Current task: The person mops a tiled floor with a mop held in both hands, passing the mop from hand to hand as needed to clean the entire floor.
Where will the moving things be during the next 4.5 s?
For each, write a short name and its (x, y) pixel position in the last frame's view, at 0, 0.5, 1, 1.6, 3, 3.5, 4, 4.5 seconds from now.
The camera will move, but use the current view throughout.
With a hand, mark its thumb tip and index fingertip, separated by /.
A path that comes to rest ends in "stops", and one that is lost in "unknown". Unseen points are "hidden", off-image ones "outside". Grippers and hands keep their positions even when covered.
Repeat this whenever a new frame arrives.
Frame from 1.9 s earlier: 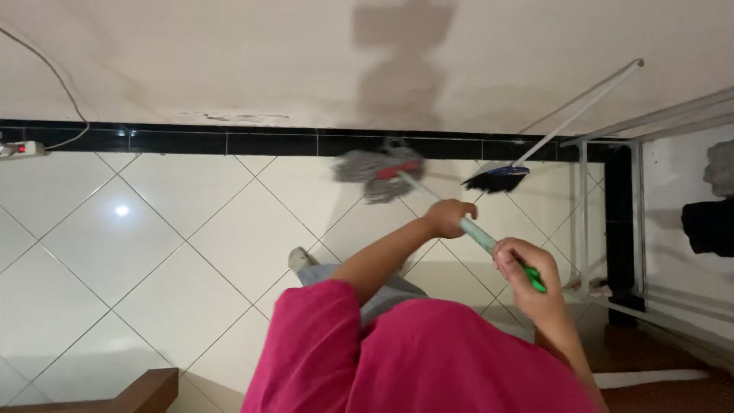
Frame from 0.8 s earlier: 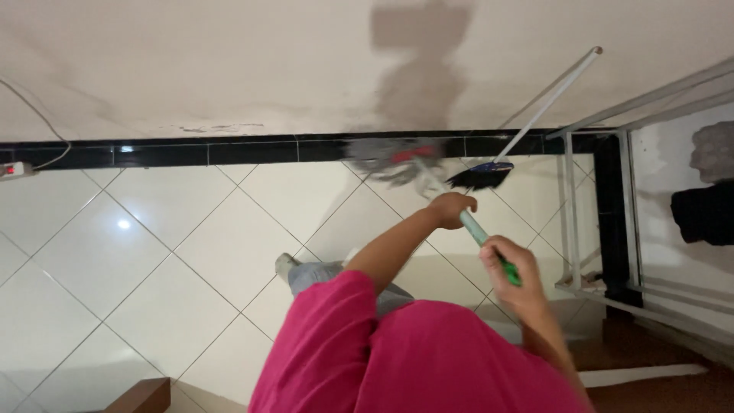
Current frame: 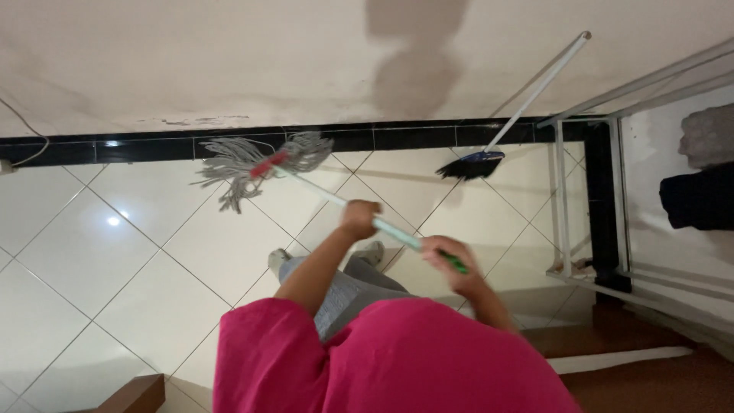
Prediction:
string mop with green handle: (337, 200) (391, 229) (232, 247) (379, 299) (512, 367) (555, 374) outside (637, 368)
left hand: (377, 225)/(379, 215) (440, 255)/(440, 252) (281, 258)/(282, 250) (389, 327)/(395, 321) (480, 394)/(487, 394) (506, 389)/(515, 394) outside/(514, 412) (571, 373)/(559, 366)
right hand: (431, 254)/(427, 258) (473, 295)/(469, 300) (282, 327)/(293, 322) (333, 393)/(346, 410) outside outside outside (654, 402)/(639, 404)

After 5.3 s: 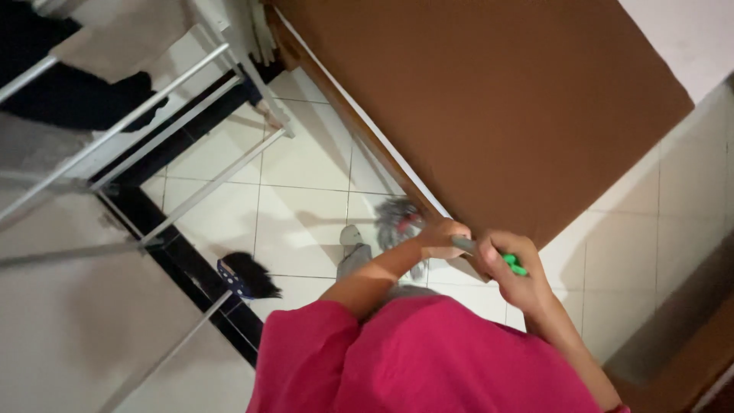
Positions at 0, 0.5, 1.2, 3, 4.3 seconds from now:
string mop with green handle: (456, 241) (385, 246) (390, 302) (246, 149) (133, 177)
left hand: (468, 249)/(466, 246) (419, 259)/(419, 250) (435, 290)/(431, 281) (311, 136)/(301, 123) (224, 169)/(222, 169)
right hand: (481, 247)/(486, 266) (467, 318)/(467, 323) (483, 370)/(487, 365) (504, 11)/(489, 28) (164, 137)/(182, 155)

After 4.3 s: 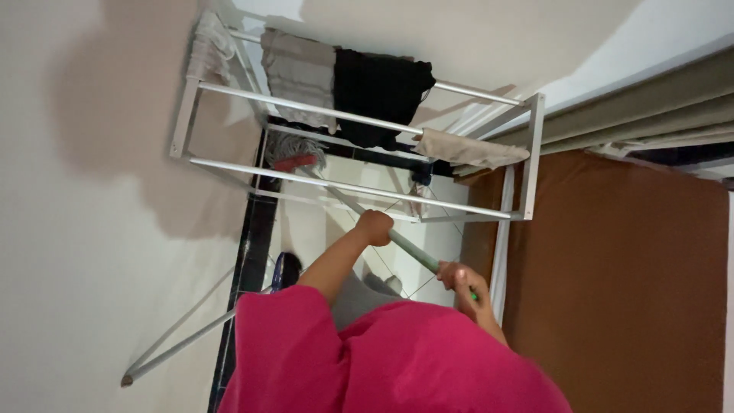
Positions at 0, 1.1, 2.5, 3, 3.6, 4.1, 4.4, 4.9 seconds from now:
string mop with green handle: (356, 208) (420, 238) (456, 353) (361, 353) outside outside outside outside
left hand: (389, 237)/(387, 233) (455, 255)/(454, 253) outside (378, 345)/(376, 338) outside outside outside outside
right hand: (461, 277)/(449, 288) (530, 297)/(515, 305) outside outside outside outside outside outside

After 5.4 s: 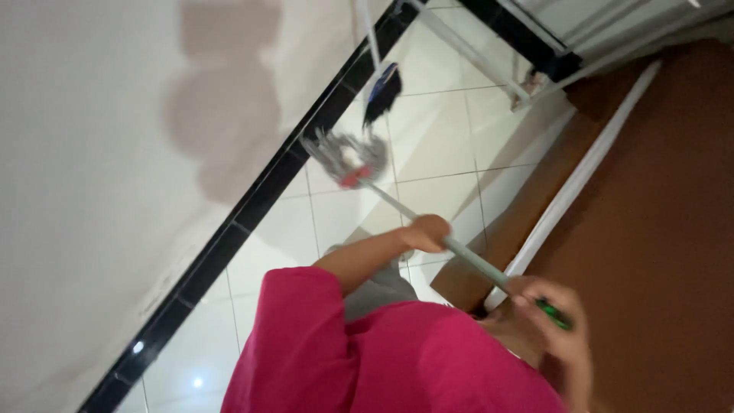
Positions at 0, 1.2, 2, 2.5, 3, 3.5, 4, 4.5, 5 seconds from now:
string mop with green handle: (408, 213) (270, 280) (241, 282) (259, 254) (224, 329) (240, 347) (227, 367) (205, 406) (197, 402)
left hand: (444, 249)/(439, 242) (330, 266)/(328, 266) (319, 255)/(310, 258) (339, 229)/(336, 224) (297, 295)/(292, 298) (305, 320)/(307, 309) (294, 340)/(291, 334) (279, 369)/(275, 363) (280, 363)/(279, 357)
right hand: (517, 304)/(521, 312) (378, 286)/(387, 293) (333, 288)/(342, 299) (317, 300)/(334, 319) (310, 350)/(313, 356) outside outside outside outside

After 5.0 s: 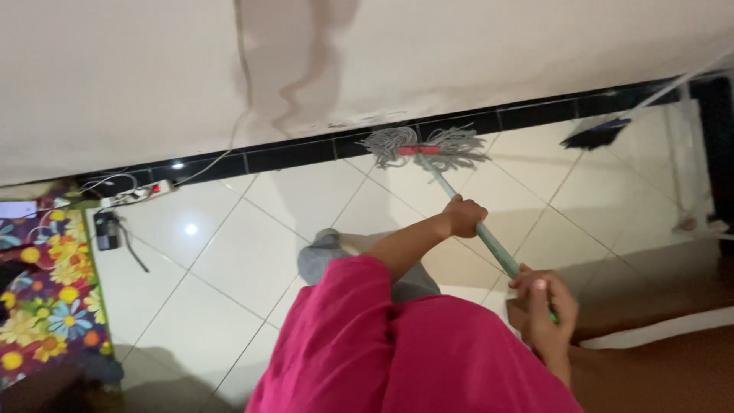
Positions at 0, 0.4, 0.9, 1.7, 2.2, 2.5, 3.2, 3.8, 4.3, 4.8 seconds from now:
string mop with green handle: (452, 194) (304, 207) (363, 194) (272, 258) (253, 288) (185, 301) (146, 285) (159, 220) (216, 241) (381, 192)
left hand: (474, 230)/(474, 226) (354, 235)/(348, 228) (405, 221)/(404, 221) (333, 282)/(331, 277) (320, 308)/(318, 300) (260, 303)/(261, 297) (241, 279)/(241, 274) (242, 237)/(248, 229) (288, 261)/(294, 254) (417, 226)/(423, 216)
right hand: (537, 277)/(522, 292) (413, 257)/(404, 270) (356, 274)/(355, 282) (333, 372)/(327, 387) outside (253, 379)/(252, 392) (153, 344)/(172, 354) (147, 304)/(163, 311) (323, 259)/(311, 281) (392, 272)/(389, 281)

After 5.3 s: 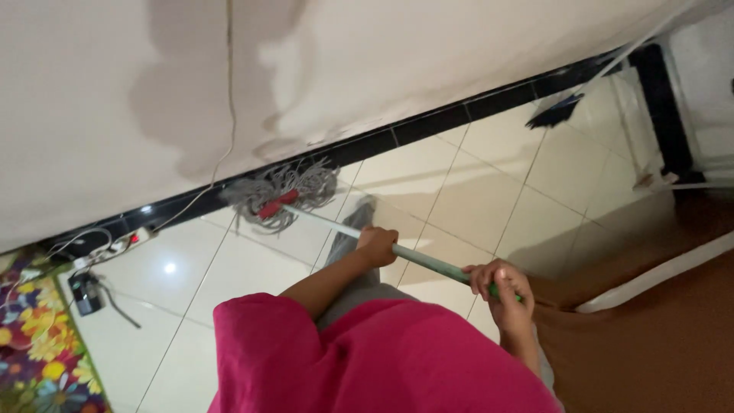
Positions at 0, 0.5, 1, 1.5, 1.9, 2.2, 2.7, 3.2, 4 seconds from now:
string mop with green handle: (351, 232) (489, 143) (482, 145) (572, 128) (612, 139) (633, 181) (661, 204) (645, 252) (630, 271)
left hand: (394, 249)/(394, 244) (492, 187)/(496, 178) (487, 199)/(485, 190) (539, 164)/(548, 159) (576, 175)/(578, 171) (601, 222)/(604, 219) (596, 235)/(610, 233) (585, 294)/(581, 292) (569, 307)/(568, 305)
right hand: (502, 269)/(483, 285) (522, 208)/(520, 214) (633, 193)/(618, 198) (704, 145)/(682, 166) (681, 191)/(680, 202) outside (696, 244)/(690, 247) outside outside/(717, 361)

